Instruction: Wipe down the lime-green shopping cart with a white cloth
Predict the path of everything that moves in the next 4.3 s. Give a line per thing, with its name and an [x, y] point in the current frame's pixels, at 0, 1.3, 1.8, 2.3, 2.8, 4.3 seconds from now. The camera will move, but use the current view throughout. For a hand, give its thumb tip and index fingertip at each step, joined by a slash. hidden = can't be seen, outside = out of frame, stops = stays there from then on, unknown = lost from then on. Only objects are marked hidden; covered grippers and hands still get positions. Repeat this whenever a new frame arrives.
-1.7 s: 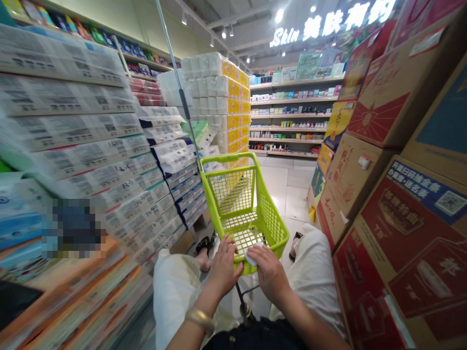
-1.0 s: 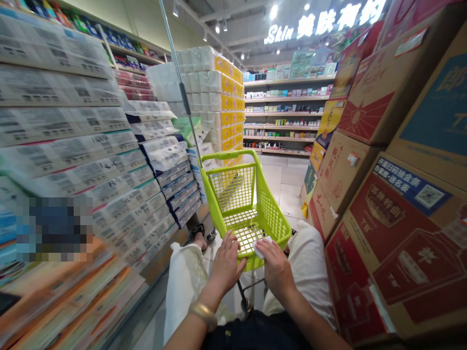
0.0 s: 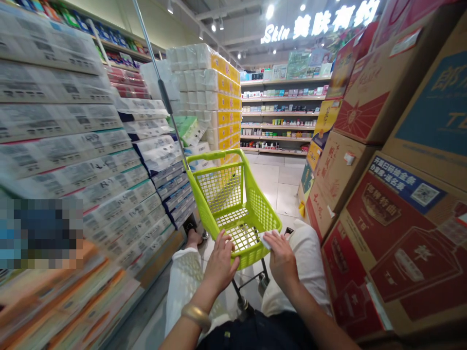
lime-green shopping cart: [232, 209] [226, 213] [226, 213] [226, 214] [227, 216] [221, 224]
white cloth: [267, 239] [257, 242] [253, 248] [263, 243] [256, 253] [251, 255]
left hand: [234, 255]/[236, 252] [226, 261]/[226, 255] [224, 257]/[226, 251] [213, 259]/[223, 247] [199, 260]/[211, 247] [243, 281]/[235, 286]
right hand: [271, 248]/[259, 238] [262, 250]/[249, 240] [260, 254]/[246, 246] [269, 249]/[255, 243] [263, 261]/[248, 255] [259, 265]/[244, 263]

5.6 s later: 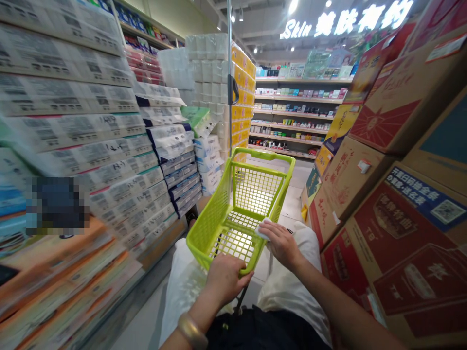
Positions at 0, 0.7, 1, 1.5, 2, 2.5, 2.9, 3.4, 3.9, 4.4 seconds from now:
lime-green shopping cart: [243, 214] [243, 215] [243, 216] [243, 216] [242, 216] [242, 216] [242, 220] [240, 221] stops
white cloth: [263, 230] [252, 249] [258, 239] [258, 239] [256, 246] [246, 265] [255, 249] [247, 258] [244, 266] [245, 259]
left hand: [252, 272]/[244, 277] [246, 275]/[238, 279] [245, 275]/[236, 281] [244, 275]/[235, 281] [243, 275]/[235, 280] [241, 277]/[236, 280] [238, 279]/[230, 284] [235, 287]/[227, 292] stops
right hand: [269, 235]/[256, 230] [258, 259]/[242, 254] [264, 246]/[250, 241] [265, 247]/[250, 243] [263, 252]/[248, 248] [255, 272]/[241, 266] [261, 255]/[246, 249] [257, 263]/[240, 257] [250, 271]/[235, 269] [252, 266]/[237, 264]

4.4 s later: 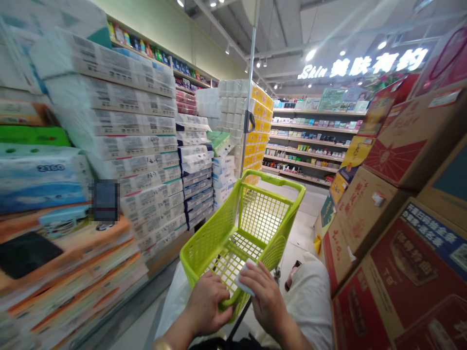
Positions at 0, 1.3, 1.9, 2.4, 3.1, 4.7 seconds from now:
lime-green shopping cart: [244, 239] [240, 238] [240, 237] [240, 237] [243, 237] [253, 238]
white cloth: [246, 278] [249, 275] [259, 261] [249, 277] [260, 266] [265, 260]
left hand: [232, 308]/[222, 311] [234, 307]/[223, 311] [236, 307]/[223, 311] [236, 309]/[224, 311] [237, 311]/[225, 311] [249, 284]/[248, 287]
right hand: [252, 287]/[238, 282] [255, 284]/[242, 276] [263, 272]/[249, 262] [253, 283]/[242, 277] [264, 275]/[251, 267] [271, 269]/[256, 260]

